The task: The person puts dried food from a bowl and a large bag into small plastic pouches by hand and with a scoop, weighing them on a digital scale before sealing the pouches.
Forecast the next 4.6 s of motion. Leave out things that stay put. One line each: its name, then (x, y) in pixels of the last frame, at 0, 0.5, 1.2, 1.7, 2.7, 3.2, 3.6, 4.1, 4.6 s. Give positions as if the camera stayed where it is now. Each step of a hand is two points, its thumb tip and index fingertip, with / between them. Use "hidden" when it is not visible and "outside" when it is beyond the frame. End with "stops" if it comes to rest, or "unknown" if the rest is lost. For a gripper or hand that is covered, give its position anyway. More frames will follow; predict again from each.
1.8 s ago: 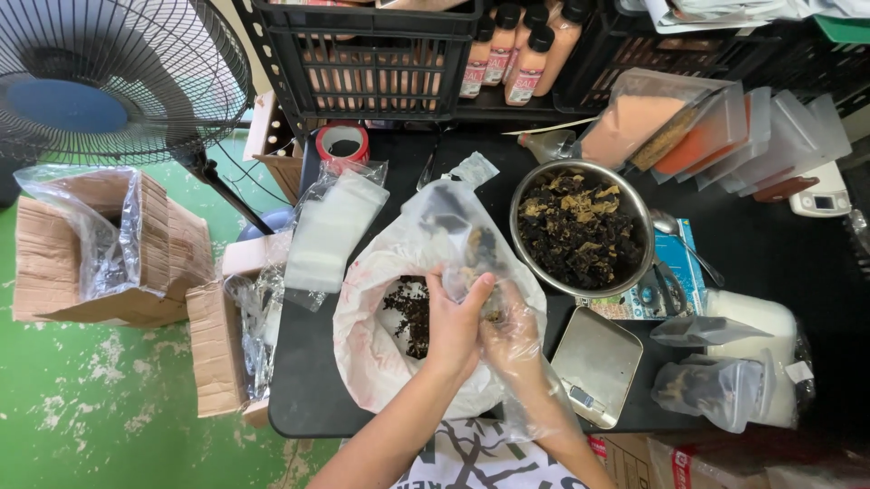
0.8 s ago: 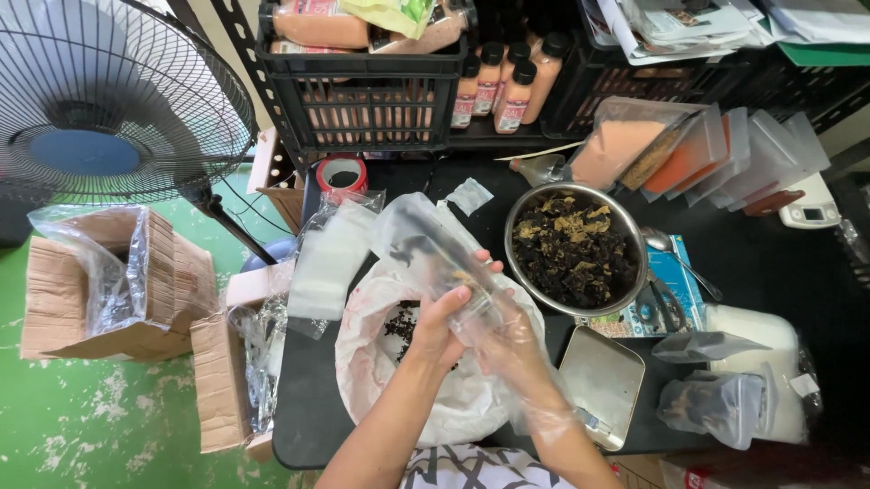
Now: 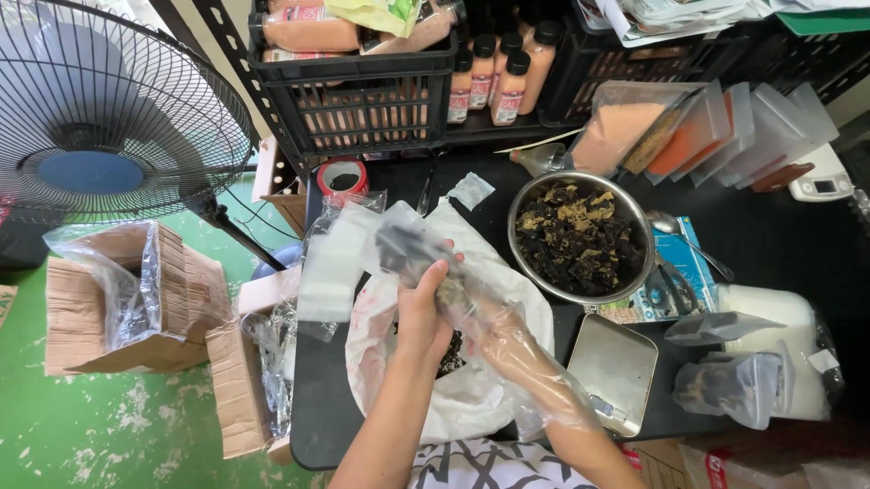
clear zip pouch with dried mushrooms: (428, 265) (437, 258) (447, 258) (426, 266) (424, 278) (426, 282) (359, 285) (353, 289) (377, 285)
left hand: (449, 262)/(442, 244) (473, 260)/(463, 246) (440, 252)/(435, 245) (419, 258)/(424, 222) (419, 261)/(405, 251) (419, 272)/(413, 267) (347, 257)/(347, 269) (336, 255)/(343, 264) (367, 259)/(368, 267)
right hand: (472, 304)/(460, 284) (469, 310)/(458, 277) (493, 281)/(468, 296) (482, 296)/(450, 306) (492, 312)/(484, 294) (489, 283)/(482, 256) (459, 330)/(468, 335) (399, 340)/(399, 316) (445, 301)/(470, 291)

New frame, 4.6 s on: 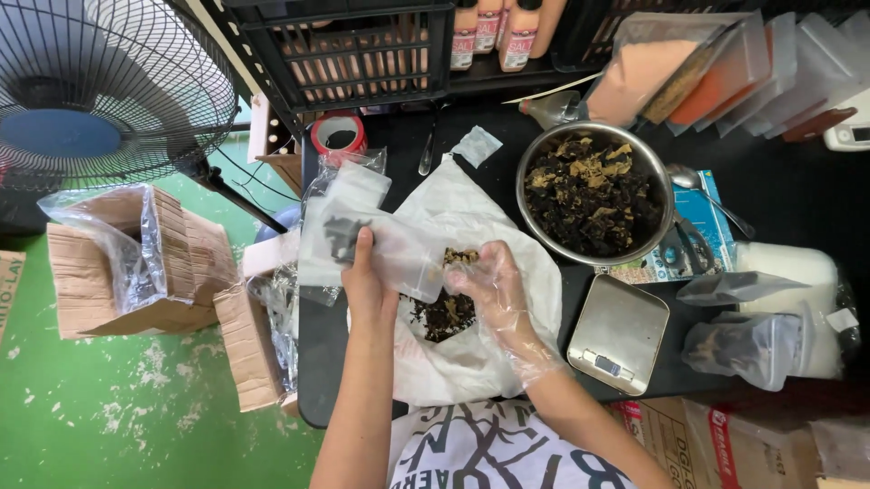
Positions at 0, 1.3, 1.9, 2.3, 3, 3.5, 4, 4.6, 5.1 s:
clear zip pouch with dried mushrooms: (378, 250) (418, 256) (427, 258) (431, 252) (430, 254) (410, 248) (363, 248) (420, 251) (419, 251)
left hand: (366, 223)/(368, 231) (382, 220)/(356, 211) (395, 217)/(369, 212) (401, 221)/(375, 213) (430, 240)/(401, 228) (408, 234)/(402, 241) (366, 235)/(370, 239) (414, 242)/(417, 237) (423, 240)/(419, 234)
right hand: (450, 268)/(476, 256) (468, 312)/(442, 268) (478, 320)/(463, 271) (483, 303)/(472, 286) (458, 310)/(432, 270) (473, 302)/(451, 274) (471, 305)/(450, 282) (478, 279)/(492, 248) (484, 274)/(478, 250)

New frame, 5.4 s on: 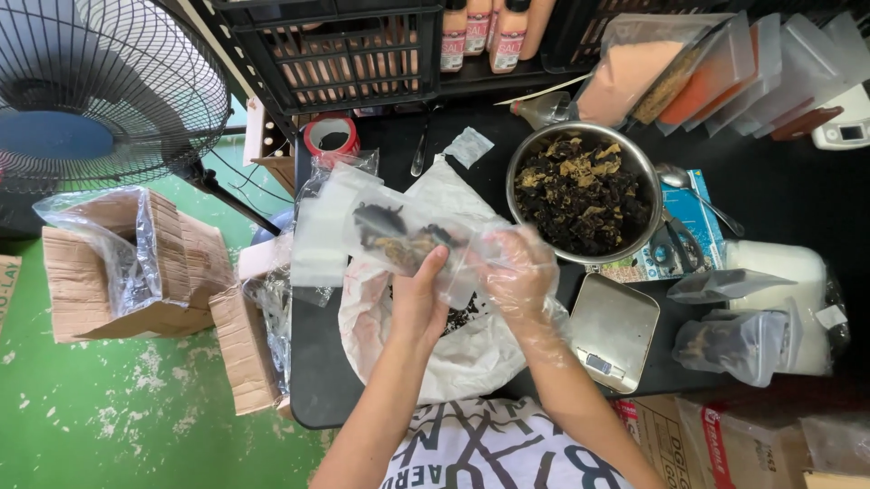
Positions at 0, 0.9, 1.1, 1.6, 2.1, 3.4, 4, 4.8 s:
clear zip pouch with dried mushrooms: (412, 244) (464, 284) (470, 280) (473, 265) (480, 287) (499, 358) (469, 362) (474, 363)
left hand: (448, 242)/(434, 230) (454, 282)/(438, 241) (450, 281)/(428, 237) (470, 286)/(421, 251) (446, 299)/(434, 283) (508, 370)/(499, 363) (481, 355)/(484, 345) (486, 355)/(487, 346)
right hand: (462, 249)/(486, 233) (489, 262)/(530, 285) (520, 249)/(545, 246) (520, 270)/(539, 216) (518, 286)/(519, 256) (511, 319)/(477, 295) (578, 238)/(586, 206) (576, 211)/(581, 210)

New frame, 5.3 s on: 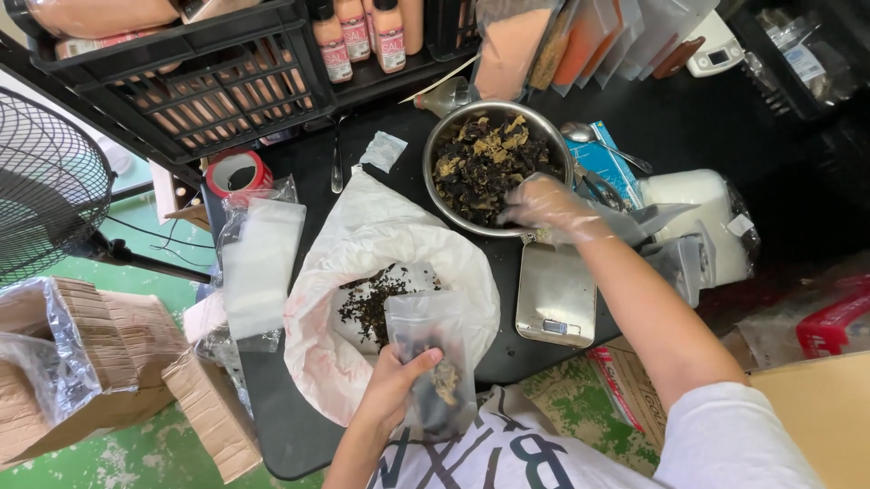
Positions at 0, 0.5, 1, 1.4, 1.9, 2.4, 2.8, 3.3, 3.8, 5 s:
clear zip pouch with dried mushrooms: (432, 363) (450, 361) (460, 366) (457, 368) (451, 372) (471, 392) (477, 367) (581, 284) (597, 285) (530, 395)
left hand: (441, 353)/(440, 339) (461, 352)/(459, 337) (475, 363)/(468, 348) (480, 364)/(469, 349) (471, 355)/(459, 361) (483, 387)/(468, 376) (492, 349)/(463, 359) (509, 331)/(502, 293) (506, 340)/(501, 305) (558, 403)/(547, 369)
right hand: (498, 223)/(504, 212) (494, 210)/(486, 213) (473, 316)/(497, 302) (475, 324)/(463, 325) (467, 353)/(474, 327) (496, 374)/(506, 349) (491, 334)/(510, 332) (601, 296)/(609, 301) (639, 288)/(641, 291) (578, 345)/(537, 351)

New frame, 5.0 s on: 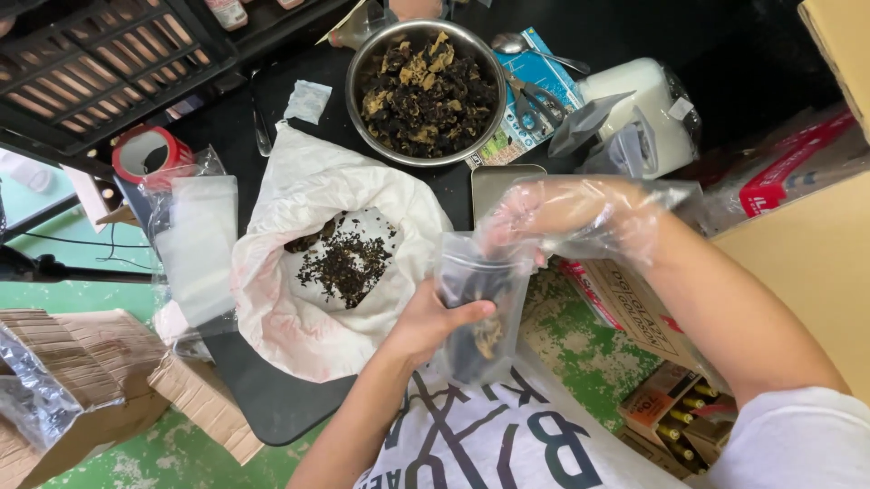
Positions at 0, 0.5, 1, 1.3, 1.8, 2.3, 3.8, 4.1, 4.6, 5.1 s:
clear zip pouch with dried mushrooms: (480, 310) (466, 332) (455, 334) (450, 325) (432, 326) (429, 321) (509, 319) (543, 312) (564, 291) (570, 280)
left hand: (508, 311)/(497, 282) (492, 327)/(473, 319) (489, 313)/(468, 305) (479, 310)/(460, 304) (456, 281)/(432, 284) (449, 280)/(433, 283) (493, 258)/(476, 302) (531, 251)/(509, 293) (547, 233)/(530, 277) (589, 231)/(560, 267)
right hand: (514, 249)/(479, 265) (488, 280)/(493, 283) (466, 290)/(471, 291) (456, 287)/(456, 282) (453, 280)/(452, 294) (394, 300)/(401, 276) (527, 278)/(533, 279) (575, 274)/(579, 280) (591, 258)/(598, 257) (588, 246)/(590, 239)

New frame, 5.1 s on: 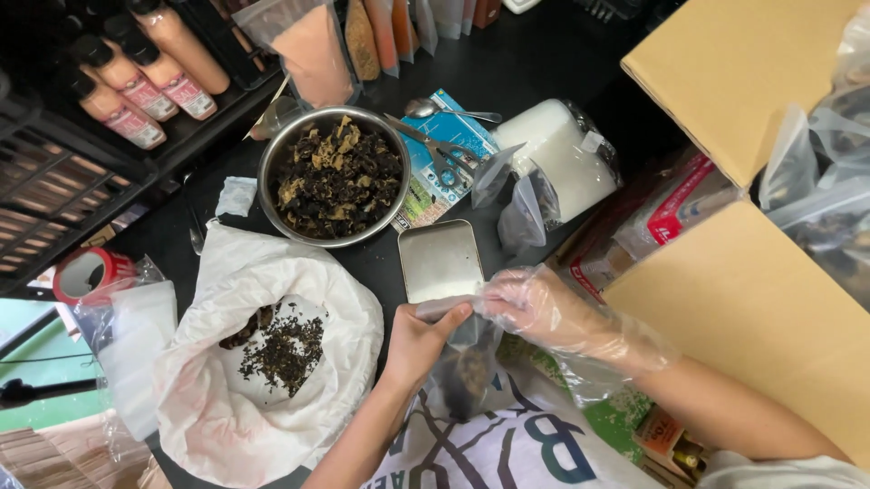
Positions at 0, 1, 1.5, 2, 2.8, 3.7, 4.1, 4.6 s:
clear zip pouch with dried mushrooms: (462, 353) (427, 326) (442, 337) (452, 273) (500, 218) outside outside hidden
filled frosted zip pouch: (525, 213) (525, 213) (525, 213) (525, 213) (572, 224) outside outside hidden
left hand: (478, 298)/(449, 342) (447, 267)/(452, 264) (460, 283)/(465, 288) (465, 210)/(462, 212) (512, 153)/(518, 150) outside outside (667, 205)/(673, 207)
right hand: (475, 316)/(479, 307) (472, 279)/(477, 281) (484, 297)/(485, 292) (551, 228)/(551, 229) (622, 204)/(621, 197) outside outside (746, 179)/(741, 167)

